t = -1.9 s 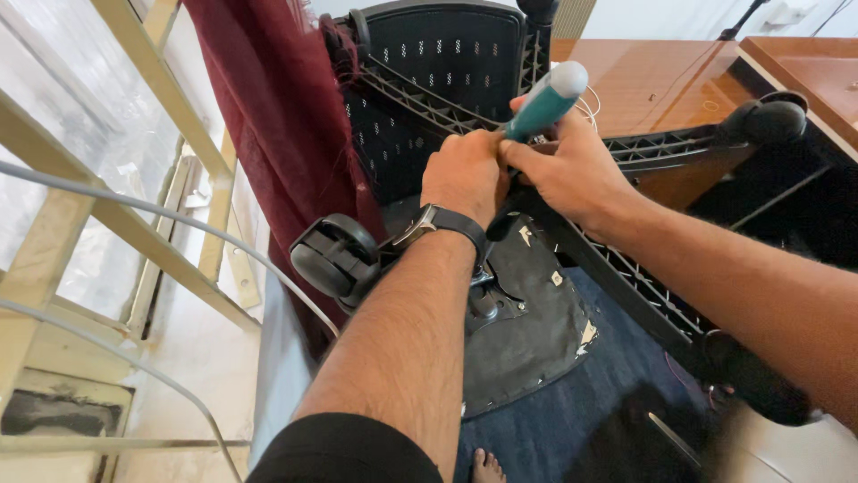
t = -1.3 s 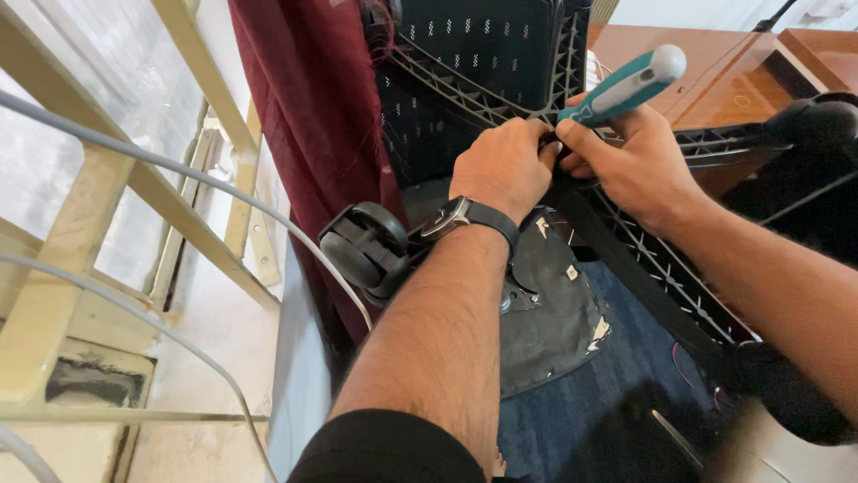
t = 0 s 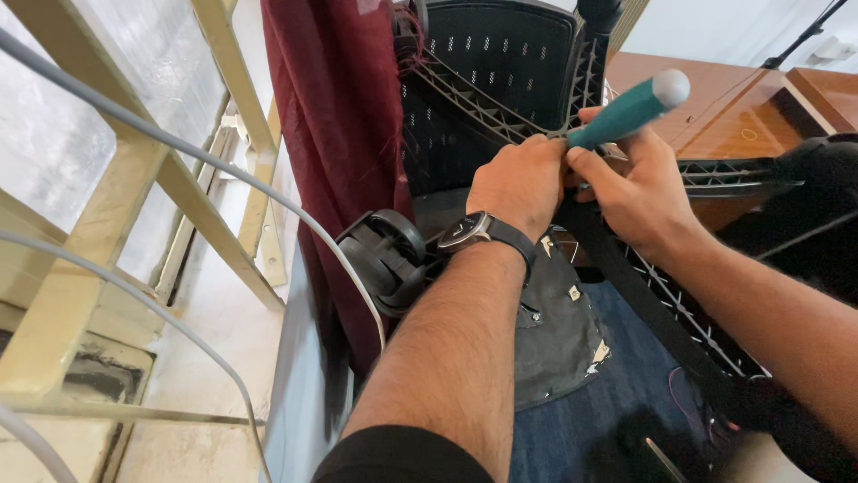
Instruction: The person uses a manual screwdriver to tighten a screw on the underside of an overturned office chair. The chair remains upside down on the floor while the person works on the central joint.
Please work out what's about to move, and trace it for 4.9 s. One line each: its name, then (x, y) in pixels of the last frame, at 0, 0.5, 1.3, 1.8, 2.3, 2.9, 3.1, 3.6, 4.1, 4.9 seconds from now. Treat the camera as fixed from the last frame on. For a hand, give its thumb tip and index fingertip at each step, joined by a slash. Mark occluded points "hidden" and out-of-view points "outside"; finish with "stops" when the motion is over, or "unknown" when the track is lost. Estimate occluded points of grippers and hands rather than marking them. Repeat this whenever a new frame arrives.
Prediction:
teal and gray screwdriver: (617, 115) (613, 116) (612, 112) (622, 109) (610, 114) (620, 112) (613, 107) (610, 106) (627, 118) (600, 123)
left hand: (552, 174)/(561, 163) (553, 169)/(562, 154) (556, 172)/(558, 158) (560, 169)/(559, 160) (557, 169)/(561, 151) (558, 163)/(558, 153) (555, 159)/(560, 154) (557, 165)/(560, 150) (565, 167)/(561, 156) (568, 153)/(561, 149)
right hand: (576, 150)/(581, 124) (571, 150)/(576, 126) (575, 148)/(577, 124) (577, 146)/(585, 123) (571, 145)/(584, 127) (572, 145)/(584, 139) (575, 145)/(579, 121) (571, 146)/(576, 127) (573, 143)/(583, 138) (582, 158)/(603, 131)

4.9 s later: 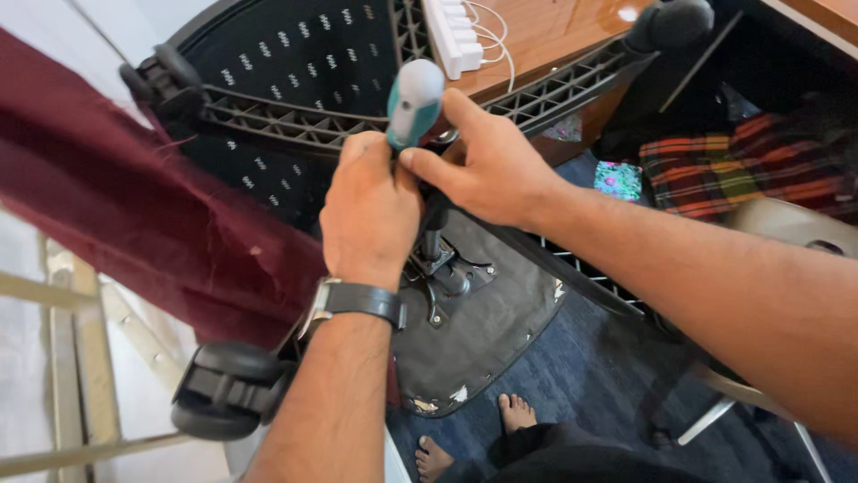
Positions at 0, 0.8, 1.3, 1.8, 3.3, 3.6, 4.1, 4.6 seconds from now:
teal and gray screwdriver: (412, 113) (428, 105) (430, 104) (433, 109) (425, 108) (419, 109) (430, 102) (427, 105)
right hand: (412, 160)/(422, 117) (412, 154)/(417, 119) (414, 148)/(422, 124) (412, 149)/(427, 122) (415, 145)/(426, 102) (415, 146)/(429, 93) (414, 150)/(427, 98) (411, 143)/(428, 100)

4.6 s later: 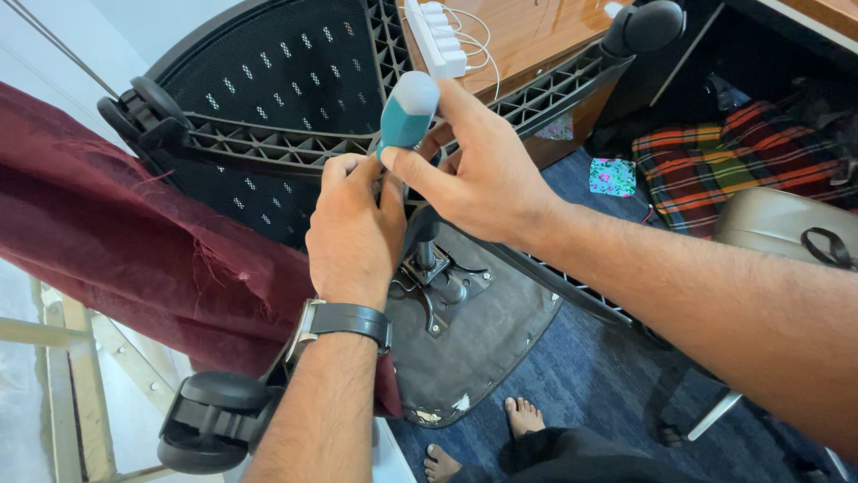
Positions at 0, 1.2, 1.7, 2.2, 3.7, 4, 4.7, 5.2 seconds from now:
teal and gray screwdriver: (405, 118) (410, 116) (387, 126) (390, 128) (402, 118) (416, 117) stops
right hand: (392, 158)/(406, 112) (393, 154)/(414, 111) (406, 163)/(420, 126) (394, 172)/(403, 93) (401, 159)/(404, 109) (398, 159)/(416, 103) (397, 158)/(409, 113) (392, 159)/(397, 100)

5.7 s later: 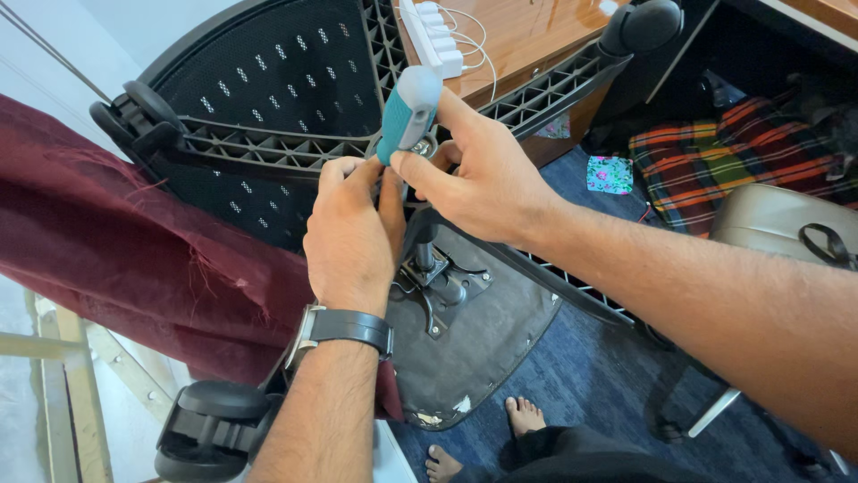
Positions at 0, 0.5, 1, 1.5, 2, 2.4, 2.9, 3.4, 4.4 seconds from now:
teal and gray screwdriver: (406, 117) (416, 115) (425, 115) (410, 124) (400, 114) (396, 122) (405, 125) (414, 118) (416, 112)
right hand: (398, 161)/(400, 110) (397, 157)/(406, 109) (396, 156)/(415, 110) (393, 173)/(396, 134) (396, 168)/(394, 125) (389, 173)/(386, 119) (396, 173)/(399, 139) (393, 172)/(401, 136) (393, 168)/(402, 128)

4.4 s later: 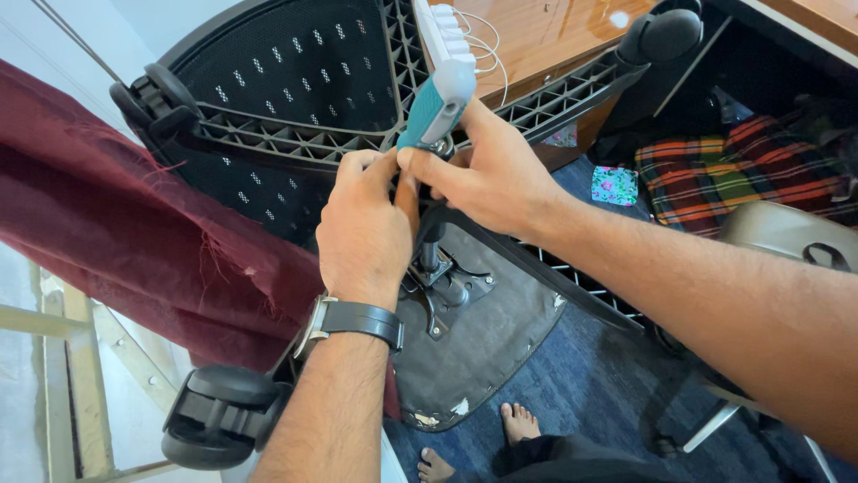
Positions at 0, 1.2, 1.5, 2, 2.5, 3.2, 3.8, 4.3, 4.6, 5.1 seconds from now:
left hand: (410, 169)/(404, 154) (405, 175)/(406, 168) (400, 171)/(400, 159) (409, 172)/(412, 171) (412, 166)/(410, 161) stops
right hand: (409, 164)/(419, 125) (394, 159)/(413, 125) (393, 169)/(384, 120) (403, 165)/(412, 138) (412, 158)/(423, 98) (406, 169)/(410, 129) (401, 168)/(414, 135) (404, 157)/(413, 130) (408, 155)/(415, 124) (407, 159)/(401, 104)

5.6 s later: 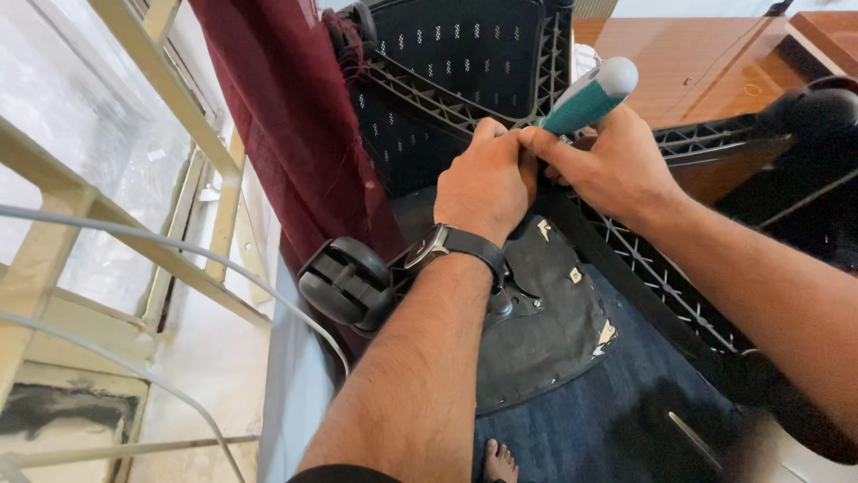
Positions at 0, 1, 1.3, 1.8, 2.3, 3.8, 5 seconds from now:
teal and gray screwdriver: (582, 102) (572, 102) (576, 100) (573, 99) (595, 102) (605, 96) (602, 101)
left hand: (530, 149)/(530, 147) (525, 157)/(530, 145) (525, 162)/(532, 149) (524, 157)/(522, 148) (534, 155)/(525, 141) (548, 143)/(541, 150) (553, 151)/(541, 150)
right hand: (531, 141)/(544, 141) (536, 141)/(536, 119) (535, 140)/(544, 126) (534, 143)/(535, 126) (534, 139)/(543, 137) (557, 144)/(570, 140) (563, 145)/(580, 136)

